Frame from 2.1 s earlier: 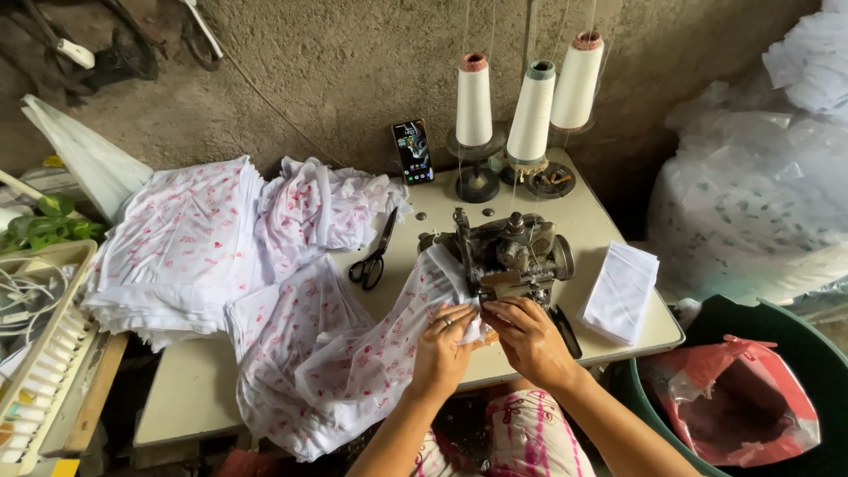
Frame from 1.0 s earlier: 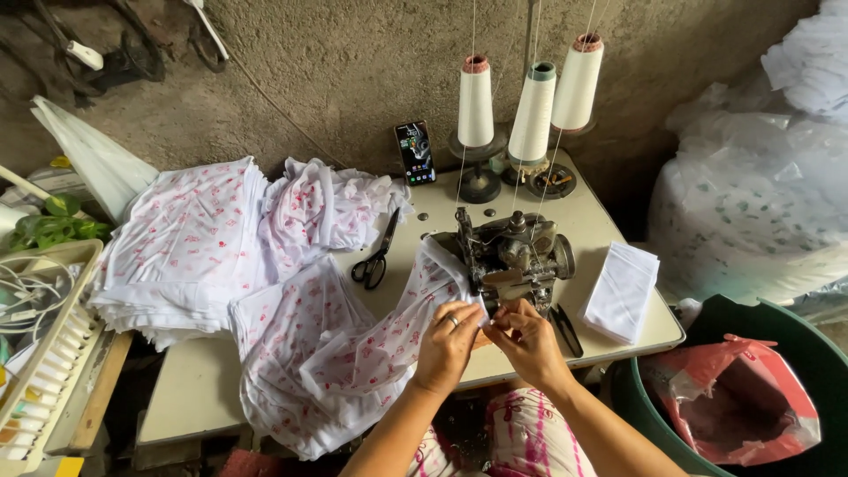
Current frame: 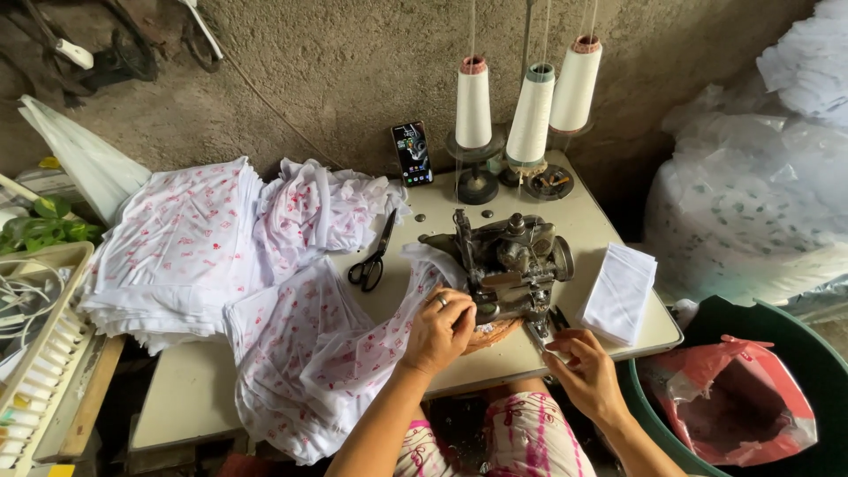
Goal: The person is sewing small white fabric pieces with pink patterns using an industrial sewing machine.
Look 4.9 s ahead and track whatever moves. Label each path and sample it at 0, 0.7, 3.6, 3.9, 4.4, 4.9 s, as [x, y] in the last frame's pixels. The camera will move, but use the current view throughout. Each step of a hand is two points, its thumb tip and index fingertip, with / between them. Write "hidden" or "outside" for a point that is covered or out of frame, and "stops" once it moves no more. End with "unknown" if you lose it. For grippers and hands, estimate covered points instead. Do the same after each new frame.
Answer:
white fabric piece with pink pattern: [282, 326] [282, 326] [282, 326] [282, 326] [311, 349] [306, 347]
left hand: [473, 307]/[473, 307] [487, 320]/[488, 305] outside/[640, 457] [386, 368]/[370, 325] [353, 412]/[352, 406] [366, 392]/[365, 387]
right hand: [546, 356]/[543, 350] [516, 389]/[513, 387] [482, 462]/[476, 449] [487, 458]/[480, 448] [484, 457]/[478, 446] [425, 424]/[419, 418]

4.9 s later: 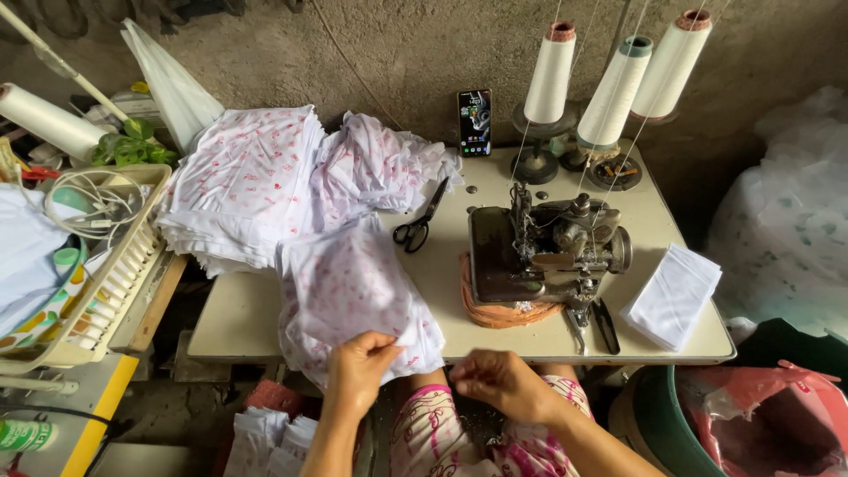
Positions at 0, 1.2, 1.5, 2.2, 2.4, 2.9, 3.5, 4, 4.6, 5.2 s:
white fabric piece with pink pattern: [352, 297] [441, 353] [496, 401] [448, 317] [464, 343] [439, 334] [450, 326] stops
plain white fabric strip: [674, 295] [674, 295] [674, 295] [674, 295] [674, 295] [674, 295] [674, 295] [680, 289] [758, 283] [552, 339]
left hand: [402, 349]/[402, 345] [373, 365]/[400, 350] [447, 372]/[426, 304] [462, 234]/[462, 234] [511, 274]/[495, 264] [537, 317]/[532, 282] [565, 331]/[563, 304] [644, 319]/[643, 303] [685, 341]/[669, 315] [547, 320]/[549, 329]
right hand: [457, 390]/[452, 383] [551, 305]/[545, 307] [510, 318]/[507, 332] [514, 388]/[501, 386] [525, 396]/[501, 364] [513, 408]/[510, 409] [645, 329]/[641, 326] [656, 324]/[654, 321] [793, 301]/[804, 297] [560, 358]/[549, 342]

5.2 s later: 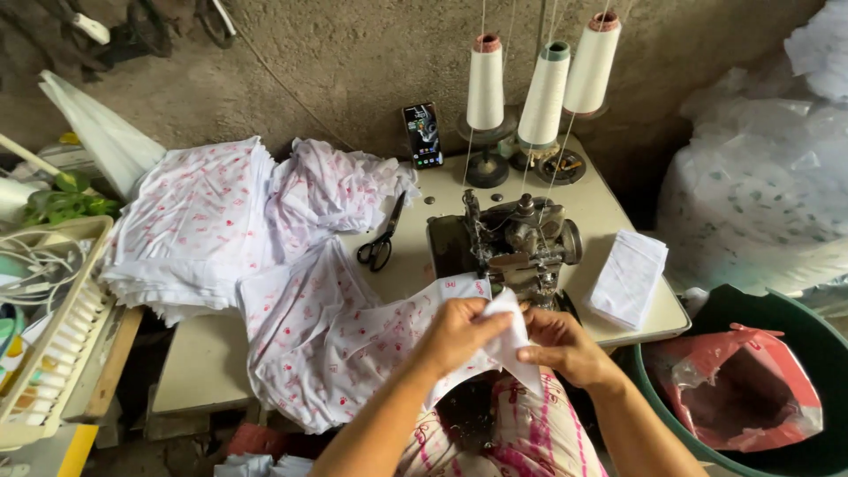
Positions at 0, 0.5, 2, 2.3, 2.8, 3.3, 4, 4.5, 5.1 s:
plain white fabric strip: [511, 339] [479, 346] [488, 333] [487, 332] [493, 342] [490, 348] [494, 345] [488, 341] [480, 309]
left hand: [505, 321]/[509, 329] [492, 328]/[483, 325] [451, 272]/[451, 260] [452, 269]/[451, 259] [483, 274]/[476, 261] [471, 280]/[465, 269] [456, 321]/[490, 284] [488, 328]/[492, 308] [490, 320]/[489, 301]
right hand: [519, 356]/[508, 342] [492, 361]/[487, 347] [516, 400]/[517, 406] [517, 398]/[517, 401] [513, 410]/[520, 425] [510, 419]/[523, 418] [506, 405]/[505, 407] [506, 321]/[490, 306] [506, 314]/[490, 300]

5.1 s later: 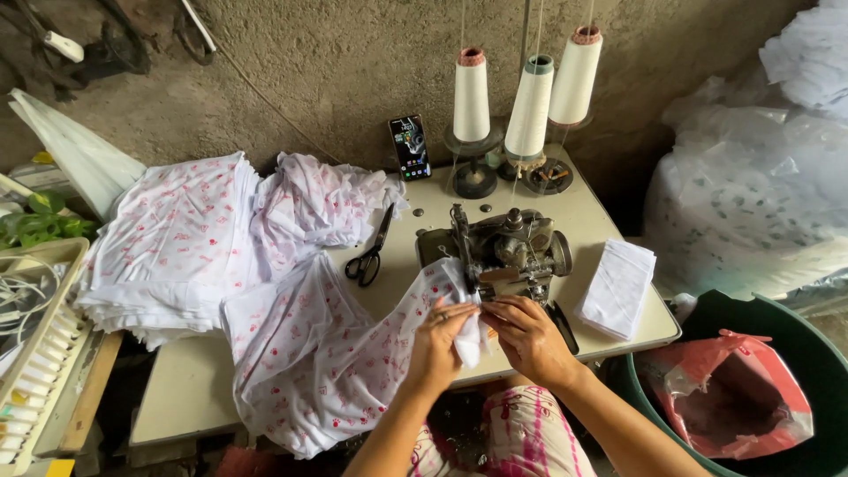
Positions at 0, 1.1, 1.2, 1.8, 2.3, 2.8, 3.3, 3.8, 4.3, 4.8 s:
white fabric piece with pink pattern: [384, 355] [386, 351] [385, 350] [385, 344] [381, 345] [366, 364] [379, 373] [370, 375] [372, 375] [385, 373]
plain white fabric strip: [468, 325] [457, 279] [455, 277] [448, 266] [437, 262] [415, 270] [429, 334] [446, 410] hidden hidden
left hand: [480, 335]/[477, 315] [472, 330]/[478, 314] [478, 323]/[479, 315] [478, 315]/[481, 316] [475, 313]/[476, 301] [453, 286]/[448, 268] [488, 311]/[486, 294] [329, 350]/[315, 348] [322, 344]/[322, 343] [341, 333]/[343, 330]
right hand: [495, 329]/[478, 314] [494, 328]/[479, 314] [496, 326]/[485, 320] [497, 323]/[489, 321] [510, 352]/[508, 340] [491, 382]/[487, 373] [482, 368]/[473, 338] [434, 428]/[426, 425] [454, 476]/[443, 449] [453, 436]/[436, 402]

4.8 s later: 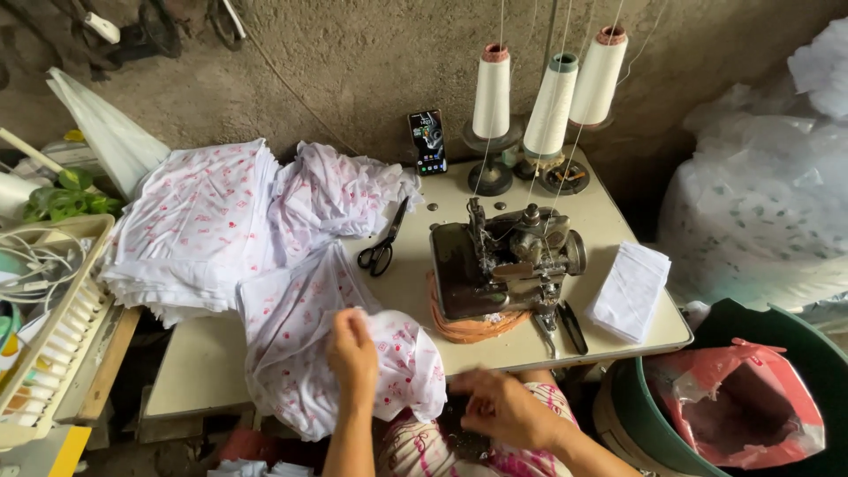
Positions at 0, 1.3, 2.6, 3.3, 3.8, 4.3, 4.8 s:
white fabric piece with pink pattern: [395, 360] [430, 364] [398, 351] [415, 357] stops
plain white fabric strip: [631, 290] [631, 290] [631, 290] [627, 281] [714, 264] [587, 368] [476, 343]
left hand: [355, 317]/[358, 315] [479, 291]/[463, 287] [525, 330]/[504, 289] [598, 312]/[593, 299] [599, 315]/[605, 308] [592, 367]/[587, 361] [429, 300]/[428, 303]
right hand: [463, 423]/[448, 389] [483, 367]/[466, 344] [585, 334]/[581, 325] [604, 313]/[605, 312] [773, 296]/[774, 284] [584, 329]/[577, 280] [515, 376]/[508, 381]

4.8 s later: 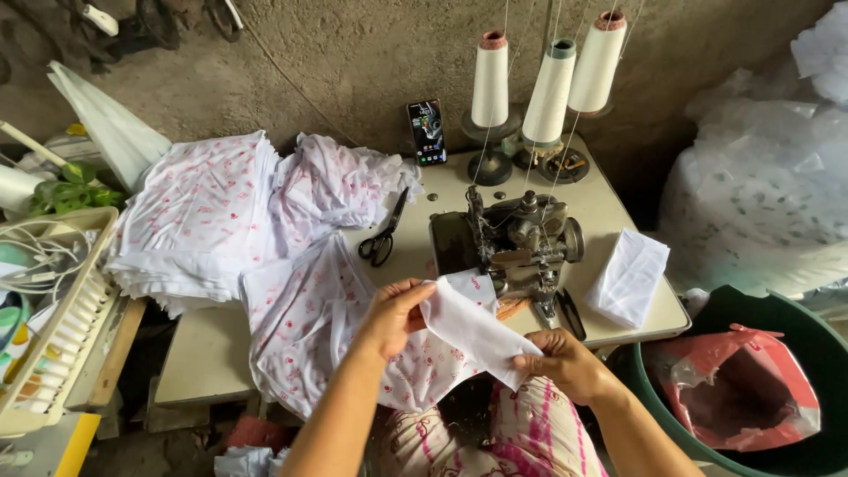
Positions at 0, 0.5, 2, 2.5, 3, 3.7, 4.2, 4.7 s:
white fabric piece with pink pattern: [413, 355] [413, 355] [413, 355] [398, 347] [397, 345] [395, 339] [397, 334] [396, 331]
plain white fabric strip: [477, 331] [494, 345] [493, 333] [492, 348] [493, 349] [490, 335] [484, 316] [477, 299]
left hand: [431, 290]/[430, 293] [438, 302]/[444, 308] [464, 271]/[464, 264] [468, 282]/[463, 273] [474, 283]/[475, 279] [483, 318]/[498, 301] [479, 315]/[490, 294] [490, 314]/[490, 291]
right hand: [516, 364]/[510, 369] [553, 385]/[534, 370] [525, 396]/[526, 406] [506, 412]/[503, 386] [505, 412]/[502, 400] [499, 390]/[502, 396] [506, 320]/[492, 303] [507, 312]/[492, 296]

